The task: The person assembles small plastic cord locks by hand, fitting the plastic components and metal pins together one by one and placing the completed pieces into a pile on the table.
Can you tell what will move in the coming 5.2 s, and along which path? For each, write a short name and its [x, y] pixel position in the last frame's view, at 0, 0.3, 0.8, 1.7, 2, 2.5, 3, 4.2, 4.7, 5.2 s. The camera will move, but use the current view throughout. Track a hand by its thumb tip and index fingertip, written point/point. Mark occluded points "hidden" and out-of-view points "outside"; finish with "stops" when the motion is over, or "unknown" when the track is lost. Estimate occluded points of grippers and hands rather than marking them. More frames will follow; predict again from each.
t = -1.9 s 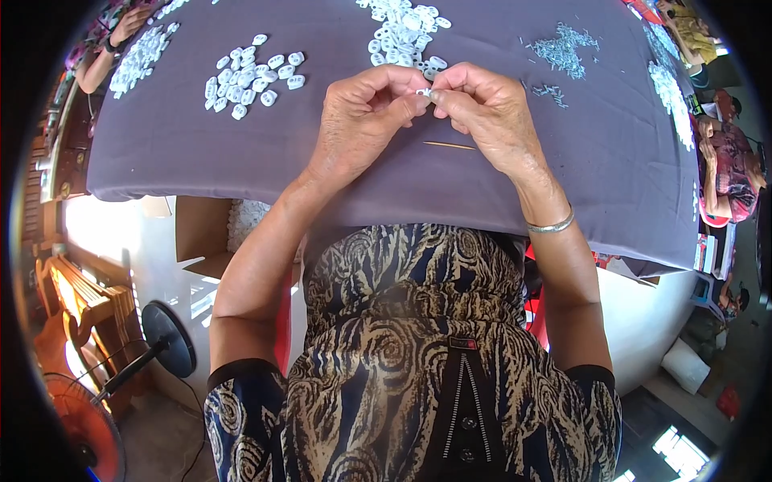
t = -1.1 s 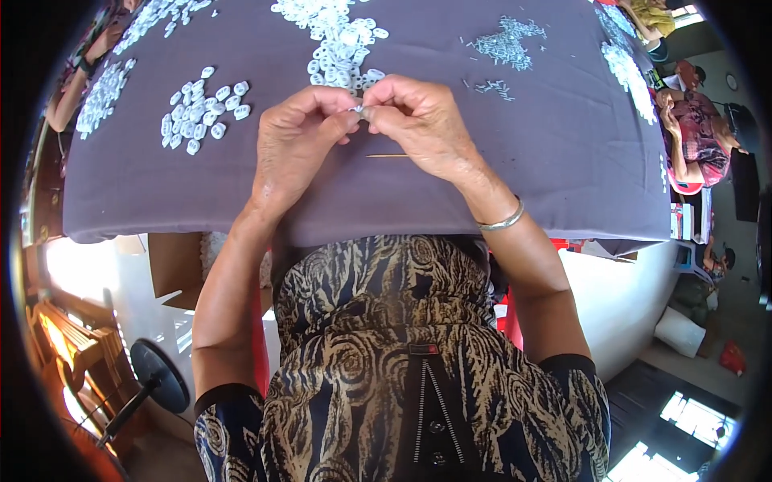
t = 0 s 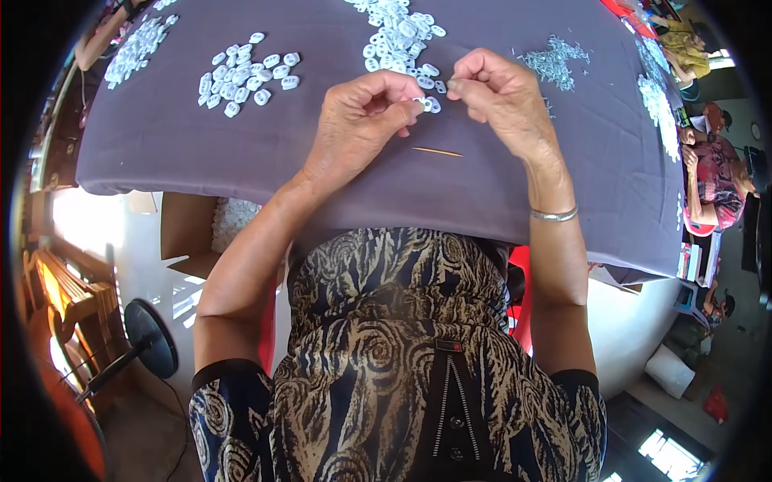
small metal pin: [448, 87] [428, 86] [422, 97] [418, 110] hidden hidden hidden hidden hidden hidden
left hand: [417, 105]/[421, 97] [418, 107]/[418, 83] [421, 112]/[418, 84] [421, 119]/[419, 103] [412, 109]/[409, 92] [403, 99]/[396, 74] [405, 100]/[397, 74] unknown
right hand: [456, 82]/[455, 83] [438, 86]/[430, 83] [431, 90]/[424, 93] [427, 107]/[433, 108] [438, 84]/[437, 88] [432, 107]/[441, 96] [444, 103]/[442, 95] [434, 99]/[424, 95] [427, 110]/[422, 101] [423, 123]/[422, 100]

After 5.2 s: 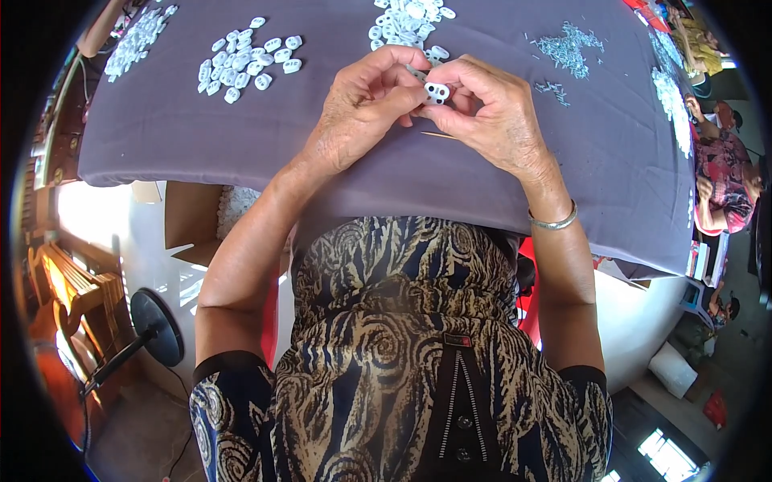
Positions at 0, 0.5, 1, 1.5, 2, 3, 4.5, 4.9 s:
white oval plastic cord lock shell: [437, 92] [434, 100] [392, 73] [350, 51] hidden hidden hidden hidden
small white plastic cord lock insert: hidden hidden hidden hidden hidden [392, 71] [419, 76] [418, 75]
small metal pin: hidden hidden hidden hidden hidden [450, 72] [420, 81] [418, 84]
left hand: [425, 91]/[428, 68] [427, 91]/[427, 67] [421, 97]/[437, 73] [339, 50]/[341, 42] [281, 18]/[282, 19] [390, 74]/[390, 69] [407, 74]/[412, 62] [413, 76]/[424, 77]
right hand: [433, 107]/[431, 83] [423, 110]/[430, 80] [410, 118]/[434, 111] [432, 93]/[451, 88] [496, 52]/[501, 72] [458, 75]/[459, 67] [419, 82]/[422, 74] [425, 87]/[434, 82]

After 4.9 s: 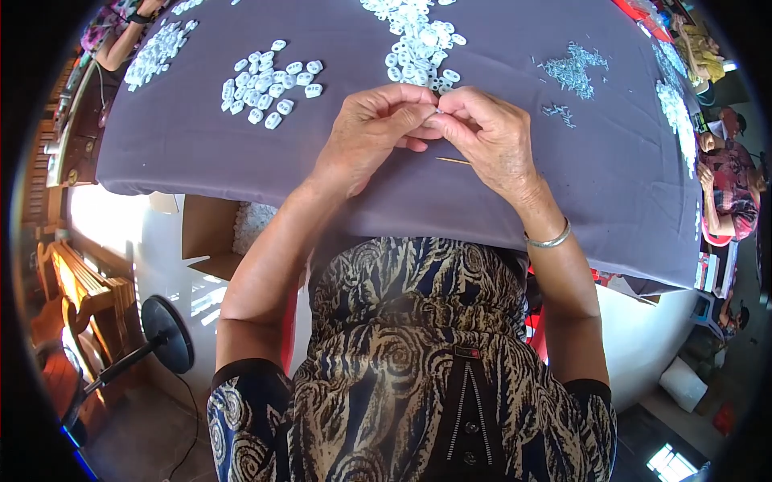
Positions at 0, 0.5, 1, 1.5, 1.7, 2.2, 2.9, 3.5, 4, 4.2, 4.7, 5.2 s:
small white plastic cord lock insert: [432, 103] [431, 102] [436, 105] [422, 106] [425, 106] [429, 109] [440, 110] [441, 114] [444, 116] [443, 117] [432, 111] [432, 111]
small metal pin: hidden hidden hidden hidden hidden [543, 110] [491, 97] [440, 101] [441, 104] [439, 105] [429, 103] hidden
left hand: [427, 104]/[437, 104] [420, 97]/[428, 95] [425, 99]/[433, 101] [416, 109]/[423, 99] [419, 110]/[423, 101] [428, 114]/[430, 110] [438, 113]/[443, 106] [437, 118]/[439, 103] [441, 118]/[440, 100] [440, 119]/[438, 99] [436, 118]/[431, 95] [429, 115]/[426, 95]
right hand: [439, 114]/[447, 110] [439, 117]/[445, 112] [440, 107]/[443, 106] [432, 109]/[430, 112] [440, 111]/[440, 114] [552, 109]/[557, 108] [500, 99]/[500, 102] [448, 96]/[443, 97] [447, 96]/[439, 98] [445, 99]/[439, 102] [436, 104]/[438, 108] [452, 92]/[450, 94]

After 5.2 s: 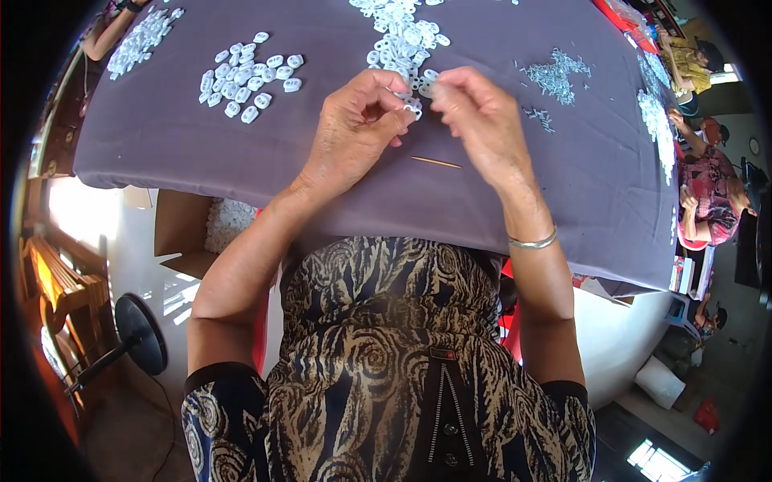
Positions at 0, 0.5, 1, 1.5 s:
small white plastic cord lock insert: [413, 110] [390, 93] [395, 95] [399, 98]
white oval plastic cord lock shell: hidden [429, 92] [446, 106] [446, 106]
left hand: [409, 114]/[407, 93] [387, 94]/[386, 79] [389, 97]/[389, 80] [393, 98]/[392, 84]
right hand: [434, 92]/[432, 93] [435, 79]/[437, 71] [458, 106]/[458, 100] [466, 113]/[466, 107]

